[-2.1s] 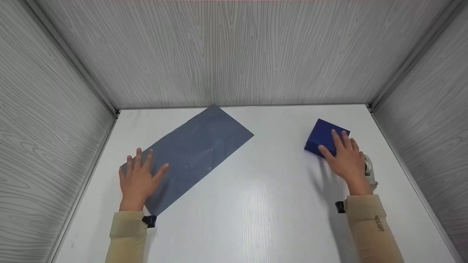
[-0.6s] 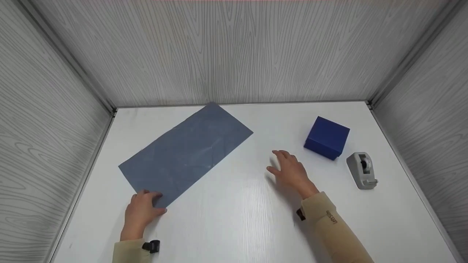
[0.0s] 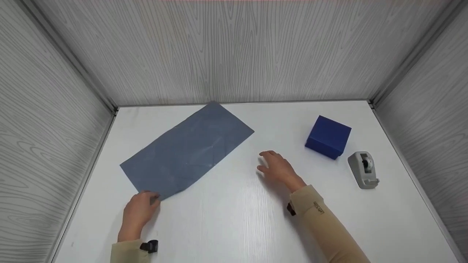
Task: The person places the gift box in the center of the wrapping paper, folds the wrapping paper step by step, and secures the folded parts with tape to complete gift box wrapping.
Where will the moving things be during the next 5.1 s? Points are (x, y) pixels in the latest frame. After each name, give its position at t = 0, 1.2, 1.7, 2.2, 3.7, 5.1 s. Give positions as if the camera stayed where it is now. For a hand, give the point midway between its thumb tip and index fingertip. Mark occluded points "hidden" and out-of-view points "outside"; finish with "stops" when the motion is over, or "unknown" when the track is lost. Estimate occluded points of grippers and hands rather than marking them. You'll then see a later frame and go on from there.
gray-blue wrapping paper with mint green back: (187, 153) (201, 162) (200, 163) (201, 163) (216, 163) (243, 177)
left hand: (157, 196) (157, 201) (145, 196) (148, 198) (150, 188) (174, 193)
right hand: (256, 156) (262, 155) (262, 156) (261, 155) (283, 159) (310, 188)

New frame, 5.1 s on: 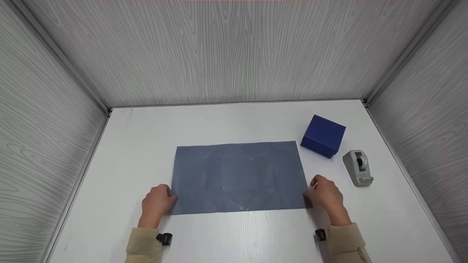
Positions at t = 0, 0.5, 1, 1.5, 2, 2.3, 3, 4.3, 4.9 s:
blue gift box: (323, 136) (323, 136) (323, 136) (323, 136) (323, 136) (323, 136) (323, 136) (306, 128) (270, 128)
left hand: (170, 194) (176, 184) (186, 187) (186, 191) (187, 193) (187, 189) (209, 156) (231, 142) (234, 141)
right hand: (305, 187) (281, 168) (283, 170) unknown

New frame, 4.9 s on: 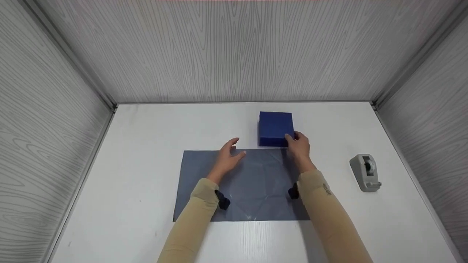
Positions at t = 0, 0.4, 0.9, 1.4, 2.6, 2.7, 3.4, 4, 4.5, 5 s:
gray-blue wrapping paper with mint green back: (246, 184) (246, 184) (246, 184) (246, 184) (246, 184) (246, 184) (246, 184) (246, 184) (246, 181) (247, 174)
blue gift box: (276, 129) (265, 129) (260, 129) (258, 130) (249, 141) (249, 144) (250, 165) (249, 169) (250, 166) (251, 160)
left hand: (239, 141) (242, 140) (242, 139) (241, 138) (229, 149) (229, 152) (230, 173) (221, 176) (220, 180) (221, 173)
right hand: (287, 129) (276, 130) (272, 130) (271, 130) (263, 142) (263, 144) (264, 164) (274, 172) (282, 176) (282, 169)

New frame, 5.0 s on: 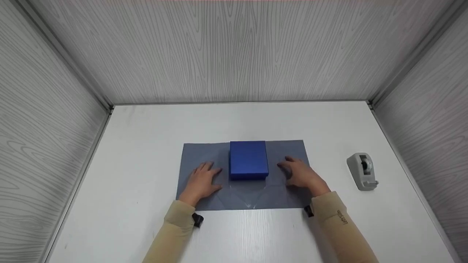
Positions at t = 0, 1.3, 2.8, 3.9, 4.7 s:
left hand: (219, 174) (228, 160) stops
right hand: (280, 169) (263, 156) (263, 160) stops

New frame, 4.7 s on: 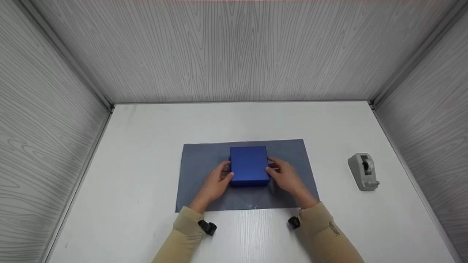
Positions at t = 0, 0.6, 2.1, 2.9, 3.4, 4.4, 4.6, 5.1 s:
gray-blue wrapping paper with mint green back: (245, 175) (245, 175) (245, 175) (244, 175) (245, 175) (242, 174) (241, 174) (233, 175)
left hand: (229, 164) (229, 164) (212, 187) (212, 187) unknown
right hand: (264, 160) (264, 159) (308, 182) (304, 173) (312, 179) (301, 176) (296, 176) (273, 177)

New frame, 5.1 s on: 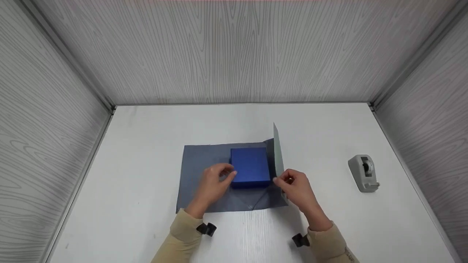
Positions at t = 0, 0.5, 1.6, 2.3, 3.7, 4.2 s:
left hand: (232, 168) (252, 161) (258, 161) (265, 169) (260, 170) (246, 174)
right hand: (274, 178) (258, 182) (277, 173) (279, 178) (279, 189) (277, 173)

